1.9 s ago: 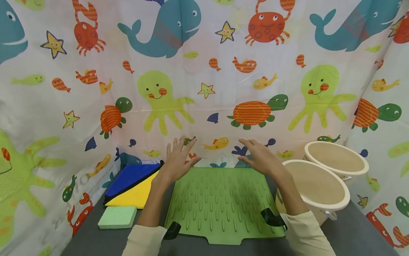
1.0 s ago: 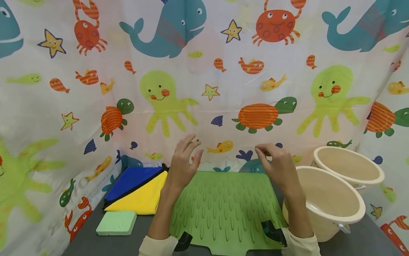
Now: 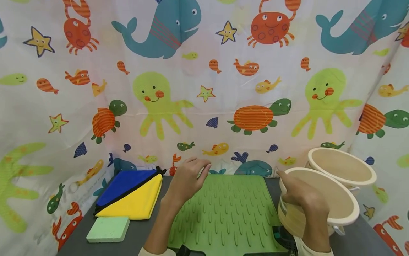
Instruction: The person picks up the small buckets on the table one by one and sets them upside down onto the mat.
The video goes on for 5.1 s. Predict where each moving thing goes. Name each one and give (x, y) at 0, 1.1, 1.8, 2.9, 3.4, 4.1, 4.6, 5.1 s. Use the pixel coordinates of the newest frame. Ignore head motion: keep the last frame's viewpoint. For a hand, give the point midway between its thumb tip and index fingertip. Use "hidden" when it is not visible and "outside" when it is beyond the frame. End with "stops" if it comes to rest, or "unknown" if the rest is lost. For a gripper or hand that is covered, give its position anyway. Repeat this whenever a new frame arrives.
small beige bucket: (316, 203) (248, 182) (226, 175) (208, 164) (208, 169) (203, 164) (196, 145) (194, 150)
left hand: (213, 166) (229, 164) (196, 157) (178, 153) (178, 153) (178, 154) (170, 143) (175, 145)
right hand: (282, 183) (255, 186) (234, 187) (223, 176) (233, 153) (227, 168) (221, 171) (221, 171)

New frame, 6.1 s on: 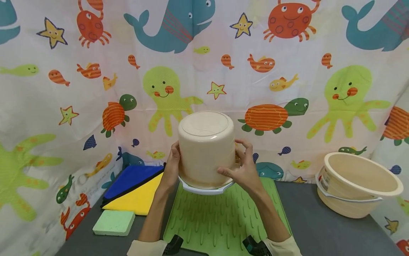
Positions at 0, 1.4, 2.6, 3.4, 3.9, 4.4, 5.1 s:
small beige bucket: (206, 151) (200, 189) stops
left hand: (182, 141) (185, 165) (194, 169) stops
right hand: (227, 153) (213, 183) (214, 179) (216, 179) (217, 180) (227, 177) (263, 163)

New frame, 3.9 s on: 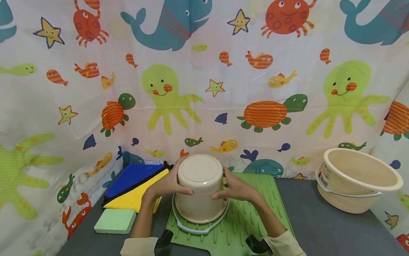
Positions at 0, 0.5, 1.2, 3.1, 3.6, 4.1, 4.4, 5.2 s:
small beige bucket: (357, 181) (357, 181) (357, 181) hidden hidden (351, 187) (345, 184) (318, 176)
right hand: (216, 177) (227, 174) (262, 160) unknown

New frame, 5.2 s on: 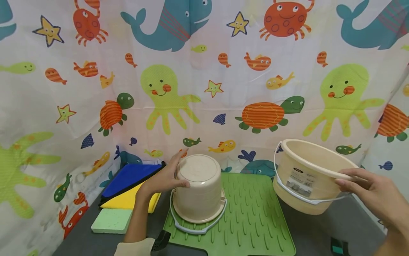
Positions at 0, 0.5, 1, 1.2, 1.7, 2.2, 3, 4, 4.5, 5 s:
small beige bucket: (314, 176) (287, 177) (262, 174) (260, 172) (265, 169) (263, 178) (268, 162) (265, 153) (261, 170) (259, 197)
left hand: (194, 163) (233, 161) (226, 164) (225, 166) (229, 165) (235, 170) (233, 167) (244, 162) (238, 186) (242, 212)
right hand: (336, 178) (319, 175) (293, 184) (290, 186) (295, 175) (295, 169) (304, 167) (293, 165) (285, 199) (286, 195)

